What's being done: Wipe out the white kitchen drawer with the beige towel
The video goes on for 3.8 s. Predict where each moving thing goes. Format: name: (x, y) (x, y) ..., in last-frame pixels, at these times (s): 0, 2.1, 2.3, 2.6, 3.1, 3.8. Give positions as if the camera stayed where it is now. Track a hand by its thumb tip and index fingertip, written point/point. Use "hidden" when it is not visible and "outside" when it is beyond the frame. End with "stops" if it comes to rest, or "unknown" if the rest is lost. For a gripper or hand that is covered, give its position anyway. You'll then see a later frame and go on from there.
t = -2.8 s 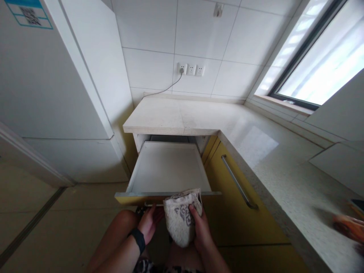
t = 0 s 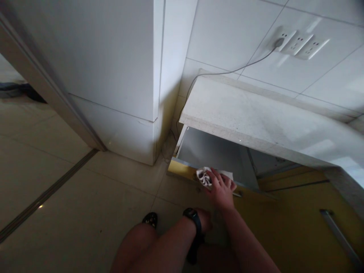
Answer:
beige patterned towel: (213, 179) (214, 180) (184, 173) (178, 174) (188, 188) (219, 190)
right hand: (207, 186)/(208, 172) (207, 185)/(212, 174) (178, 182)/(173, 176) (167, 181)/(163, 178) (198, 197)/(194, 185) (238, 205)/(236, 199)

